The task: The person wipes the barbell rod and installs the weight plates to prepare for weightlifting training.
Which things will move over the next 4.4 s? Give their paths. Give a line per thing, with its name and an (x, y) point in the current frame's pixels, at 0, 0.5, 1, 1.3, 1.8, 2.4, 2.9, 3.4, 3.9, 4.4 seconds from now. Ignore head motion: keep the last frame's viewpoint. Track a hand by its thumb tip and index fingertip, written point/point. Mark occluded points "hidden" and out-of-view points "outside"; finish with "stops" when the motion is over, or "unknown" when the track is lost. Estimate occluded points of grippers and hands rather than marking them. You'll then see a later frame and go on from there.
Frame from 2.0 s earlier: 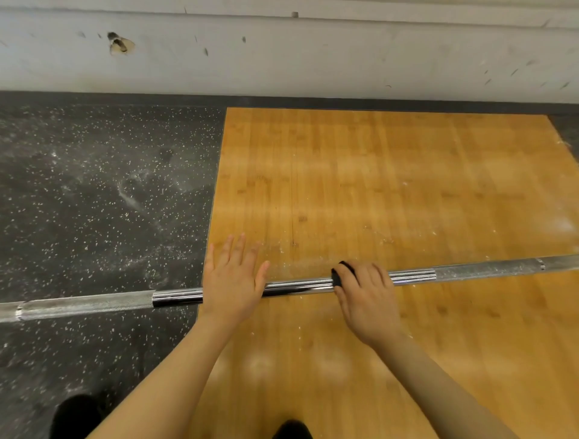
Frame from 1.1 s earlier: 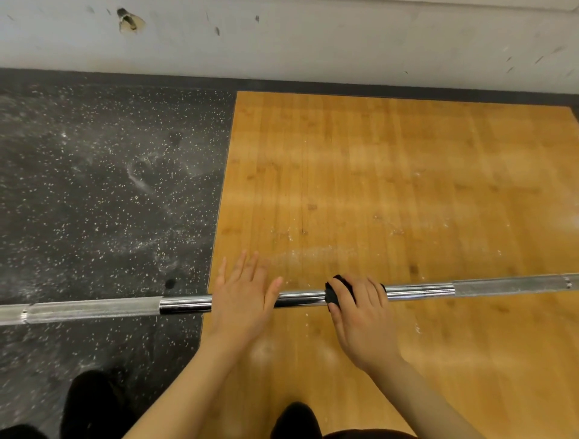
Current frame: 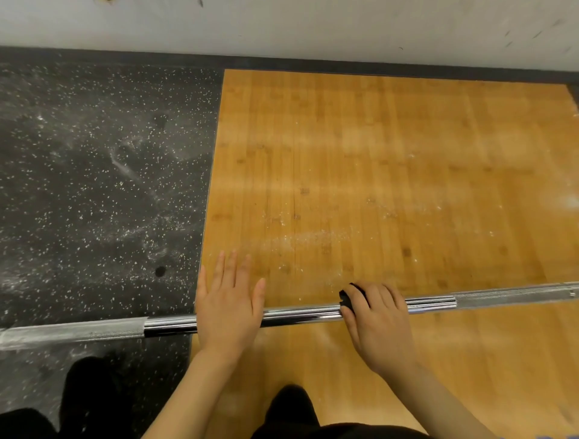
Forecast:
steel barbell with black plate: (301, 315) (302, 336) (306, 357) (303, 339) (302, 277) (306, 227) (300, 217) (301, 239) (310, 296) (307, 326)
black wiping cloth: (353, 297) (340, 310) (302, 343) (362, 324) (362, 259) (404, 213) (369, 206) (382, 229) (408, 276) (376, 310)
left hand: (260, 277)/(245, 257) (261, 303)/(247, 271) (261, 326)/(250, 297) (260, 308)/(248, 280) (270, 240)/(253, 224) (308, 213)/(295, 202) (308, 201)/(298, 185) (312, 227)/(293, 222) (314, 268)/(298, 247) (308, 287)/(295, 264)
right hand: (344, 303)/(348, 290) (334, 321)/(337, 300) (291, 358)/(294, 339) (352, 333)/(356, 313) (350, 264)/(358, 245) (396, 219)/(402, 209) (363, 211)/(369, 202) (376, 232)/(378, 225) (404, 279)/(402, 263) (368, 319)/(369, 299)

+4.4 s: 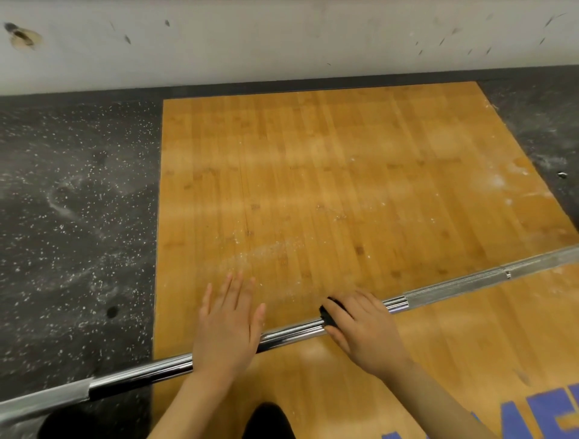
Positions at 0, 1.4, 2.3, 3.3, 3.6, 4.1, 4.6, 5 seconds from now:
steel barbell with black plate: (267, 340) (262, 306) (250, 248) (238, 207) (242, 204) (239, 192) (244, 179) (247, 173)
black wiping cloth: (332, 311) (363, 264) (358, 225) (297, 190) (330, 179) (315, 175) (315, 162) (363, 150)
left hand: (262, 301)/(249, 280) (298, 326)/(285, 288) (283, 255)/(270, 228) (272, 201)/(260, 179) (274, 199)/(261, 177) (270, 186)/(259, 166) (269, 175)/(266, 152) (299, 166)/(296, 143)
right hand: (325, 322)/(325, 302) (359, 266)/(362, 254) (352, 227)/(358, 213) (292, 194)/(295, 181) (324, 180)/(330, 174) (309, 180)/(313, 169) (308, 169)/(313, 156) (357, 166)/(366, 142)

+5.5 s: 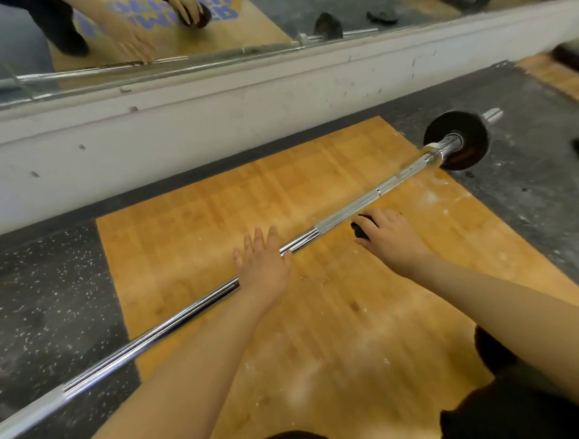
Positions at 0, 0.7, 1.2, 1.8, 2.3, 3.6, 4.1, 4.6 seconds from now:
steel barbell with black plate: (222, 292) (239, 299) (268, 292) (266, 296) (257, 305) (251, 316) (251, 316) (272, 336)
black wiping cloth: (363, 226) (363, 207) (365, 213) (367, 214) (363, 214) (336, 242) (370, 220) (382, 237)
left hand: (285, 248)/(268, 224) (300, 241)/(279, 227) (311, 239)/(288, 228) (318, 244)/(298, 230) (315, 252)/(298, 245) (318, 256)/(301, 250) (321, 257)/(303, 251) (339, 269)/(315, 265)
right hand: (358, 240)/(357, 219) (366, 219)/(361, 204) (368, 220)/(358, 211) (370, 222)/(358, 211) (365, 224)/(354, 210) (336, 250)/(328, 240) (370, 224)/(364, 215) (384, 240)/(375, 231)

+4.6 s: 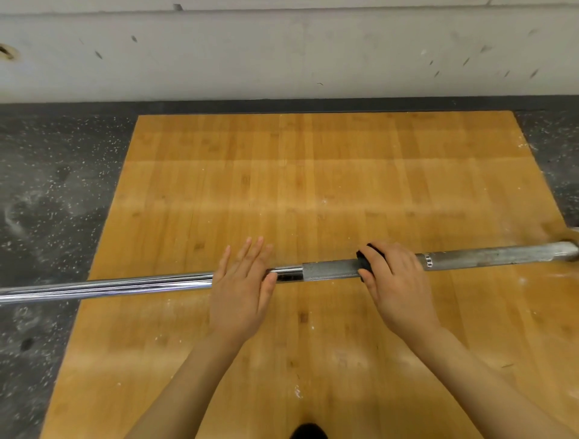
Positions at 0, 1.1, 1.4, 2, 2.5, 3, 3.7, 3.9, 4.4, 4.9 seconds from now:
steel barbell with black plate: (152, 284) (149, 313) (155, 311) (146, 319) (145, 350) (140, 375) (165, 363) (174, 360) (168, 353) (149, 374)
black wiping cloth: (368, 260) (375, 282) (317, 285) (383, 289) (371, 304) (318, 342) (401, 331) (400, 329) (398, 323) (401, 335)
left hand: (273, 263)/(267, 246) (260, 272)/(248, 258) (261, 270)/(248, 258) (265, 283)/(253, 262) (267, 316)/(256, 291) (265, 318)/(253, 300) (261, 311)/(251, 288) (261, 311)/(251, 288) (267, 306)/(256, 289) (265, 318)/(257, 299)
right hand: (363, 263)/(367, 248) (371, 284)/(375, 271) (308, 290)/(312, 275) (378, 289)/(382, 278) (367, 309)/(369, 291) (309, 358)/(309, 332) (397, 340)/(396, 313) (396, 337)/(393, 312) (393, 329)/(390, 308) (399, 341)/(395, 318)

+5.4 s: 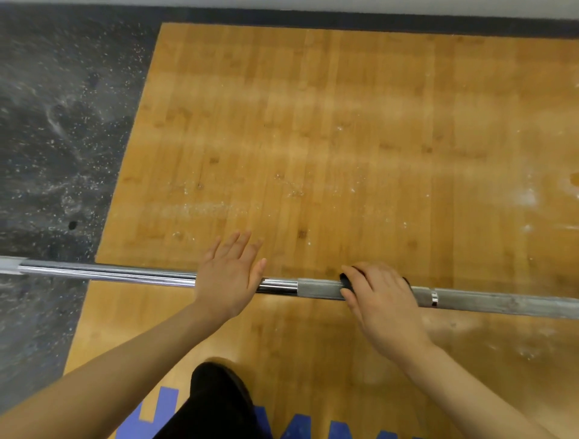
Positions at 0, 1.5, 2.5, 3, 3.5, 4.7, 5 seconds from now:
steel barbell with black plate: (156, 276) (147, 316) (222, 263) (235, 229) (229, 228) (241, 207) (242, 188)
black wiping cloth: (352, 280) (314, 314) (437, 266) (453, 232) (451, 230) (499, 197) (438, 190)
left hand: (262, 256)/(259, 237) (274, 303)/(270, 273) (374, 281)/(375, 248) (379, 238)/(373, 213) (379, 235)/(370, 210) (380, 198)/(368, 175) (380, 176)/(370, 155)
right hand: (346, 284)/(350, 270) (309, 325)/(313, 306) (429, 271)/(428, 248) (452, 233)/(450, 224) (446, 233)/(446, 223) (493, 201)/(498, 184) (429, 195)/(432, 179)

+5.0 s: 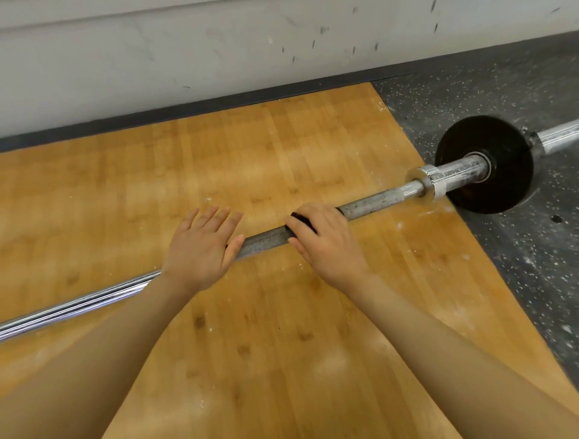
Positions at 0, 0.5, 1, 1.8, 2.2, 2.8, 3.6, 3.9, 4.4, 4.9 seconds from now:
steel barbell with black plate: (72, 309) (73, 291) (53, 299) (61, 273) (63, 245) (64, 212) (73, 201) (73, 203) (73, 195) (68, 192)
black wiping cloth: (300, 224) (354, 194) (356, 195) (348, 178) (328, 175) (277, 153) (294, 141) (338, 133) (330, 122) (360, 134)
left hand: (242, 232)/(236, 213) (237, 220)/(234, 201) (278, 255)/(276, 219) (268, 237)/(266, 201) (260, 211)/(256, 183) (251, 180)/(242, 154) (250, 173)/(240, 148) (249, 174)/(239, 150) (247, 169)/(238, 145) (249, 160)/(242, 131)
right hand: (293, 232)/(293, 216) (350, 200)/(349, 183) (352, 200)/(350, 183) (345, 177)/(345, 157) (322, 173)/(322, 160) (271, 159)/(273, 149) (293, 146)/(290, 134) (337, 132)/(336, 121) (328, 121)/(330, 106) (360, 125)/(363, 109)

